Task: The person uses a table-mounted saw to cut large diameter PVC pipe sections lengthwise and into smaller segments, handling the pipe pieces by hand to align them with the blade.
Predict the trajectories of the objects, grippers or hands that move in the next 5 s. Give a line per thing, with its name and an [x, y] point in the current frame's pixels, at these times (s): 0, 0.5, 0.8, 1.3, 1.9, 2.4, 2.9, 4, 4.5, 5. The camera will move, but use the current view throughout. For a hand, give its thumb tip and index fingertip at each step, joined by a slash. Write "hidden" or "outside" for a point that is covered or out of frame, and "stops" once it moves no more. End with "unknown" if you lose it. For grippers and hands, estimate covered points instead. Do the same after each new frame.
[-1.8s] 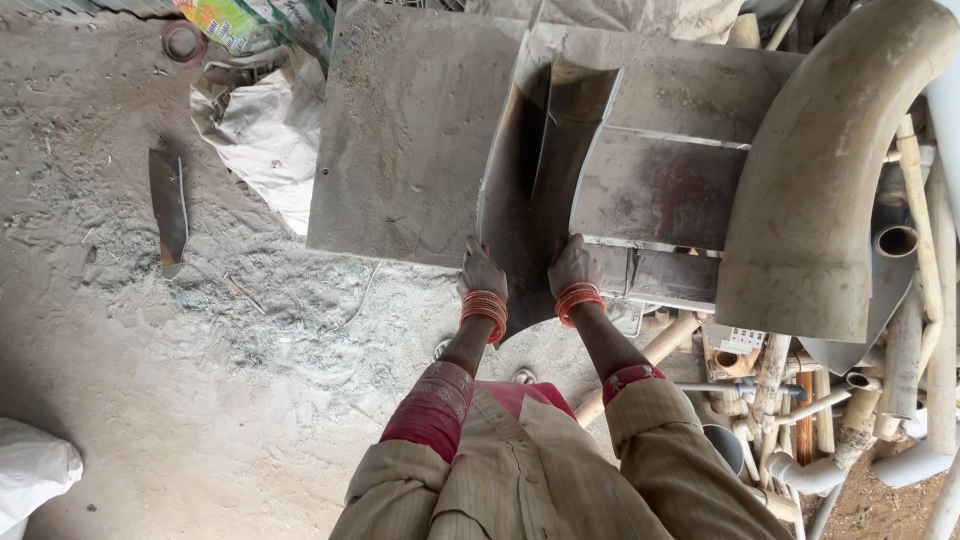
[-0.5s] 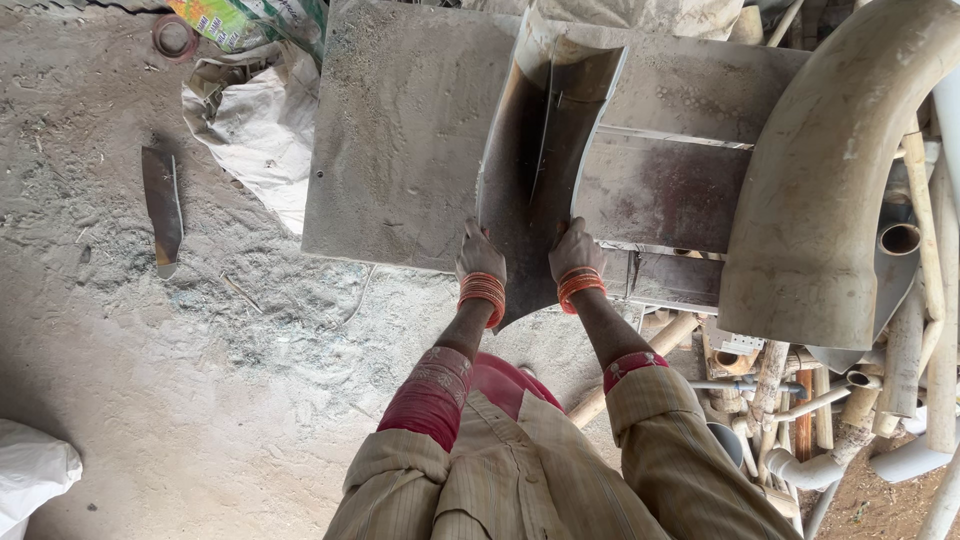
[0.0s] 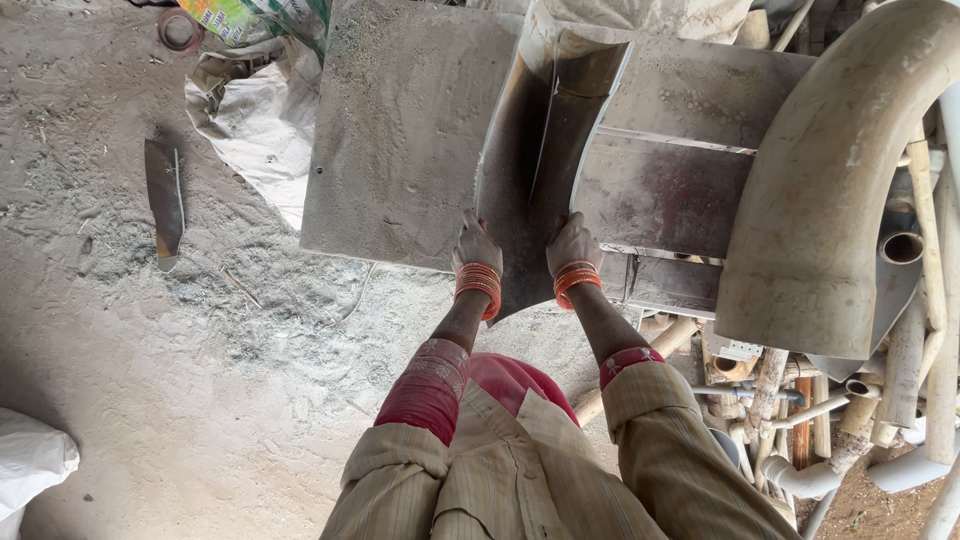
dark curved half-pipe section: [537, 168] [536, 165] [537, 157] [537, 188] [392, 385] [325, 404] [543, 359] [535, 367] [537, 382] [532, 366]
left hand: [483, 222]/[473, 219] [482, 219]/[472, 214] [482, 219]/[473, 216] [478, 250]/[472, 248] [281, 419]/[288, 393] [185, 324]/[202, 294] [468, 429]/[456, 388] [454, 438]/[452, 413] [456, 444]/[455, 415] [441, 439]/[442, 402]
right hand: [559, 218]/[569, 227] [558, 215]/[570, 222] [559, 213]/[571, 222] [558, 251]/[566, 259] [399, 434]/[400, 403] [422, 388]/[421, 375] [585, 405]/[602, 379] [559, 443]/[573, 415] [539, 510]/[554, 444] [555, 482]/[558, 418]

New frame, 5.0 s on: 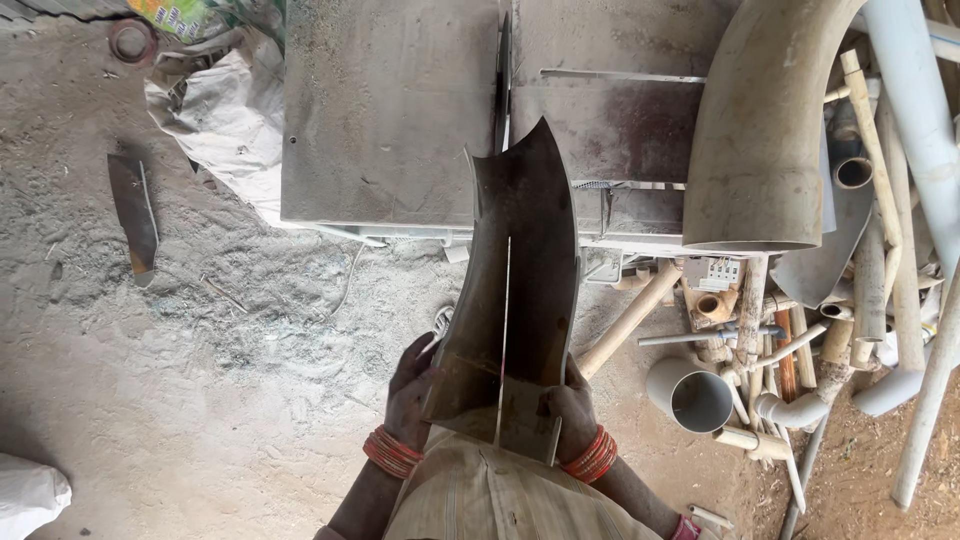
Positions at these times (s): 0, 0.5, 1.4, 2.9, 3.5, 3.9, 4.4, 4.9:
dark curved half-pipe section: [516, 293] [503, 289] [489, 276] [499, 255] [502, 245] [499, 233] stops
left hand: [433, 366]/[432, 335] [366, 346]/[384, 334] [341, 325]/[361, 324] [360, 301]/[379, 303] [375, 291]/[392, 293] [383, 294]/[398, 296] [432, 299]/[427, 280] [436, 301]/[424, 299]
right hand: [547, 400]/[545, 344] [536, 373]/[540, 319] [514, 361]/[535, 309] [519, 331]/[537, 280] [526, 316]/[545, 270] [524, 308]/[541, 258] [514, 307]/[537, 262] [521, 282]/[543, 263]

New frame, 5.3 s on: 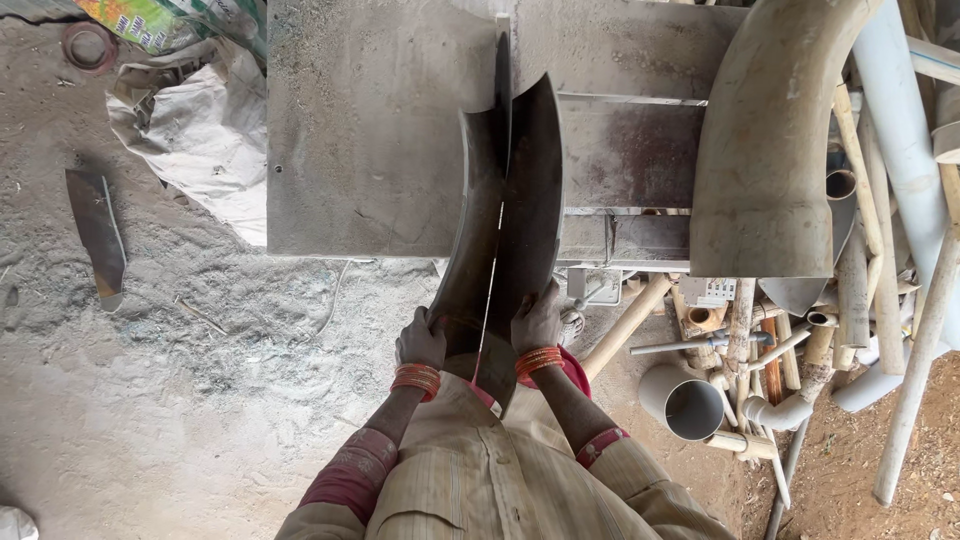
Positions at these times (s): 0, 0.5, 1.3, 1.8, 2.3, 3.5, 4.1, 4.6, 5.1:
dark curved half-pipe section: [507, 245] [506, 241] [512, 239] [507, 233] [511, 241] [513, 221] [511, 234] [511, 214] [513, 216]
left hand: [441, 317]/[430, 317] [445, 313]/[432, 314] [447, 324]/[435, 328] [446, 312]/[433, 314] [451, 315]/[438, 319] [454, 305]/[439, 308] [449, 304]/[435, 307] [447, 292]/[432, 294] [450, 290]/[436, 293]
right hand: [530, 294]/[552, 276] [530, 288]/[551, 274] [534, 294]/[550, 282] [530, 283]/[553, 269] [536, 283]/[555, 271] [538, 269]/[560, 257] [537, 271]/[558, 259] [535, 255]/[554, 247] [536, 252]/[555, 242]

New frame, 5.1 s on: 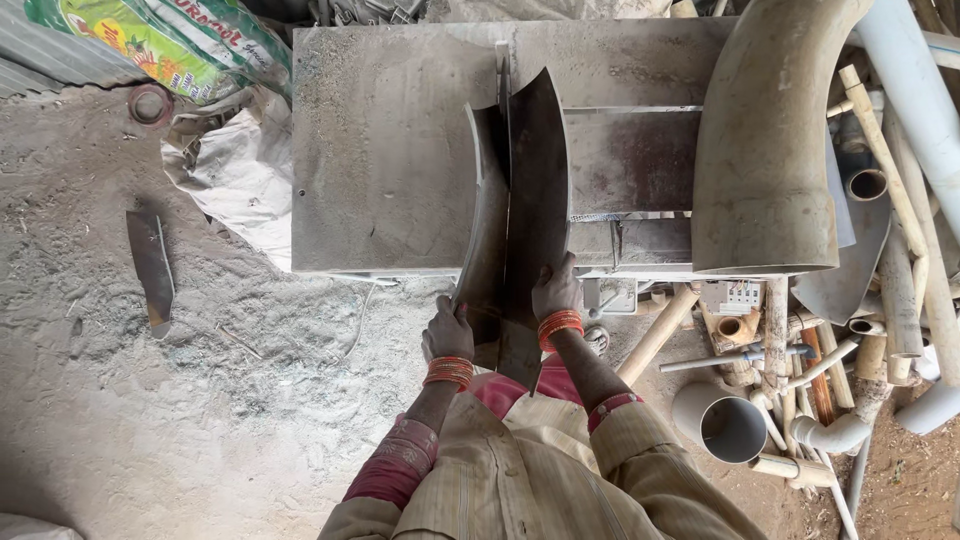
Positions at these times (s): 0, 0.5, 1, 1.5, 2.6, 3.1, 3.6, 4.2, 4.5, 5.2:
dark curved half-pipe section: [522, 233] [559, 219] [498, 271] [476, 280] [136, 273] stops
narrow curved pipe strip: hidden [477, 230] [467, 300] [459, 162] [133, 332] stops
large beige PVC pipe bend: [765, 127] [765, 127] [765, 127] [765, 127] [765, 127] [765, 127] [764, 155] [683, 193] [574, 352] [533, 363]
left hand: [463, 305]/[449, 308] [459, 292]/[448, 297] [436, 327]/[455, 328] [464, 356]/[469, 337] [286, 479]/[278, 472] [300, 458]/[287, 449] [404, 423]/[401, 408] [435, 392]/[419, 355] [524, 483]/[515, 408] [461, 504]/[468, 460]
right hand: [547, 267]/[565, 257] [571, 252]/[594, 239] [528, 317]/[542, 318] [498, 359]/[490, 333] [536, 325]/[537, 308] [608, 318]/[610, 299] [759, 297]/[840, 277] [654, 311]/[673, 307] [603, 488]/[619, 439] [611, 501]/[622, 476]

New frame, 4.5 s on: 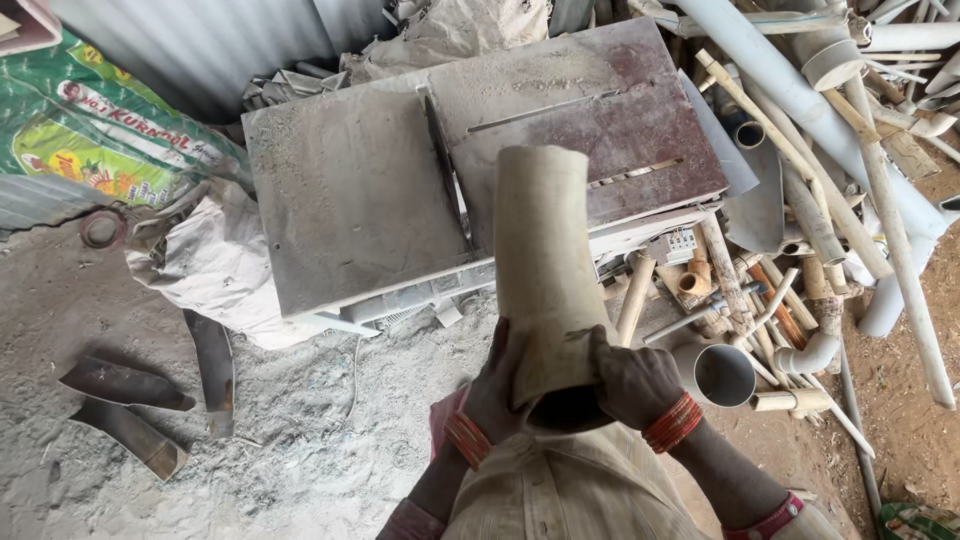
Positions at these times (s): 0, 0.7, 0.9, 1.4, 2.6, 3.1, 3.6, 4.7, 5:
large beige PVC pipe bend: [546, 285] [503, 282] [494, 277] [476, 286] [494, 279] [485, 285] [497, 272] [484, 272] [482, 265]
left hand: [537, 400]/[506, 330] [475, 386]/[466, 332] [468, 365]/[452, 319] [463, 375]/[452, 335] [484, 366]/[463, 345] [464, 398]/[400, 366] [497, 382]/[442, 342] [486, 391]/[461, 340] [484, 380]/[458, 334]
right hand: [604, 374]/[601, 328] [588, 324]/[586, 292] [572, 301]/[571, 272] [561, 308]/[556, 287] [583, 316]/[582, 288] [566, 342]/[568, 277] [585, 331]/[603, 265] [559, 348]/[571, 289] [556, 338]/[555, 291]

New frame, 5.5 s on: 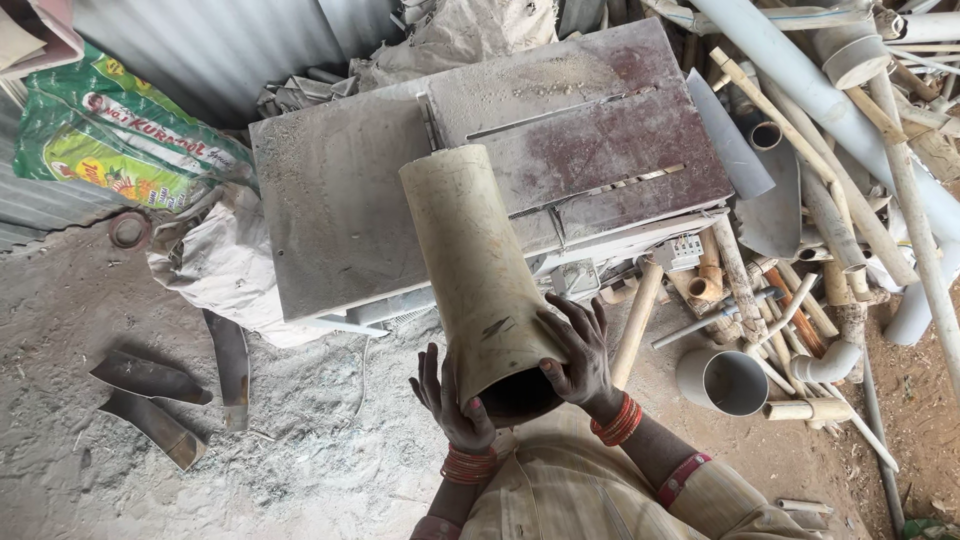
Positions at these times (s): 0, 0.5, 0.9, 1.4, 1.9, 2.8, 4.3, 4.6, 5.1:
large beige PVC pipe bend: [477, 278] [476, 277] [471, 276] [473, 266] [467, 257] [467, 241] [467, 230] [467, 219] [459, 209]
left hand: [472, 398]/[446, 353] [470, 393]/[443, 346] [469, 391]/[441, 346] [468, 382]/[444, 337] [468, 376]/[445, 332] [462, 359]/[442, 316] [459, 347]/[439, 307] [458, 335]/[438, 296] [452, 334]/[432, 297]
right hand: [541, 360]/[542, 309] [538, 355]/[539, 308] [537, 353]/[536, 307] [529, 353]/[531, 303] [526, 349]/[529, 297] [522, 334]/[525, 283] [525, 314]/[522, 271] [523, 303]/[519, 263] [516, 301]/[515, 259]

